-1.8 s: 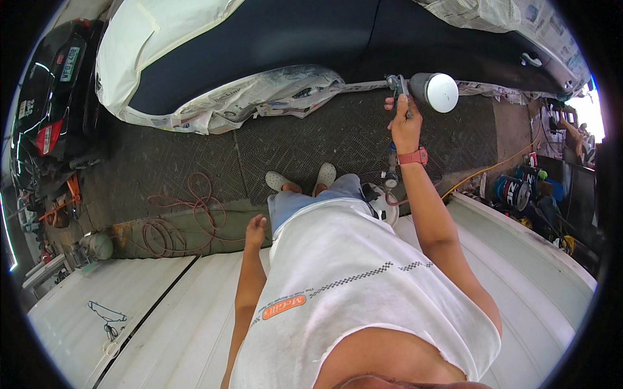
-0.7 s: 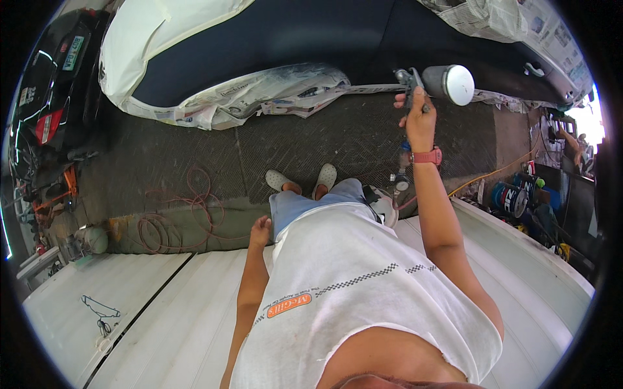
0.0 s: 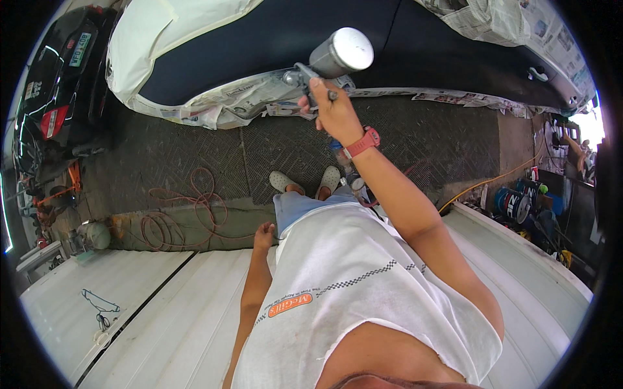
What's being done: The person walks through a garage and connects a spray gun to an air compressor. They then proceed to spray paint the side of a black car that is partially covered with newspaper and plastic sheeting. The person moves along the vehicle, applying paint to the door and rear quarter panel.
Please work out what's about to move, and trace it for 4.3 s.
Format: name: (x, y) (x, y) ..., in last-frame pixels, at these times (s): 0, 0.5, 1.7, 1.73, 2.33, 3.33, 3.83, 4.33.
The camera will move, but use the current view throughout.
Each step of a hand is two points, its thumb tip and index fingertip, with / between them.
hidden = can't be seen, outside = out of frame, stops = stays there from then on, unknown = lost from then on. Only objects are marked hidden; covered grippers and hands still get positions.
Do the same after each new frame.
silver spray gun with white-lidded cup: (318, 74) (440, 81) (447, 69) (451, 72) (348, 94) (353, 101) (461, 105) (378, 91)
left hand: (272, 224)/(269, 222) (273, 217)/(270, 214) (272, 211)/(270, 209) (271, 210)/(269, 208) (276, 199)/(273, 193) (347, 159)/(350, 153) (303, 175)/(300, 171) (322, 162)/(323, 153)
right hand: (316, 81)/(306, 83) (437, 81)/(421, 83) (445, 68)/(427, 72) (449, 72)/(432, 74) (339, 109)/(340, 89) (347, 115)/(344, 99) (457, 107)/(444, 105) (380, 100)/(365, 97)

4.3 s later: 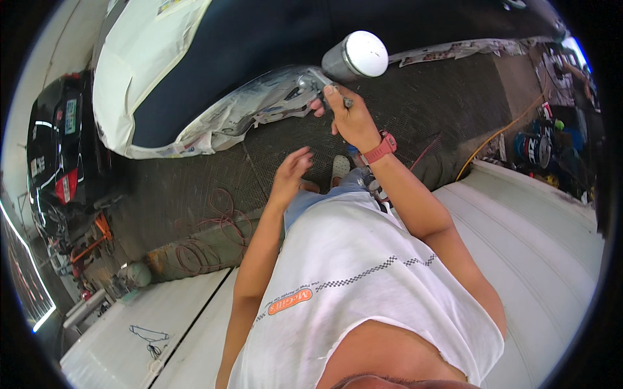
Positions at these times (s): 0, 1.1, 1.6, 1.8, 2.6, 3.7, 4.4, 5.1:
silver spray gun with white-lidded cup: (329, 78) (248, 107) (269, 91) (338, 70) (234, 98) (248, 76) (382, 38) (436, 61)
left hand: (305, 162)/(307, 153) (287, 159)/(292, 150) (249, 210)/(251, 212) (239, 217)/(242, 220) (246, 205)/(247, 204) (245, 204)/(246, 204) (247, 201)/(249, 201) (417, 128)/(424, 124)
right hand: (331, 87)/(320, 88) (241, 121)/(245, 111) (269, 101)/(270, 110) (336, 73)/(332, 81) (230, 98)/(237, 104) (243, 77)/(251, 88) (374, 37)/(366, 44) (433, 68)/(418, 62)

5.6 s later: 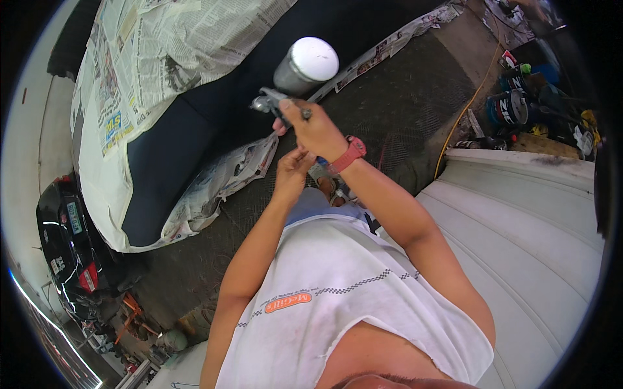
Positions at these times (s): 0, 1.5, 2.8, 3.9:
silver spray gun with white-lidded cup: (284, 92) outside outside (353, 30)
left hand: (315, 154)/(319, 146) (368, 205)/(366, 204) (367, 196)/(365, 198) (368, 193)/(364, 195)
right hand: (284, 101)/(278, 113) outside outside (360, 35)/(345, 40)

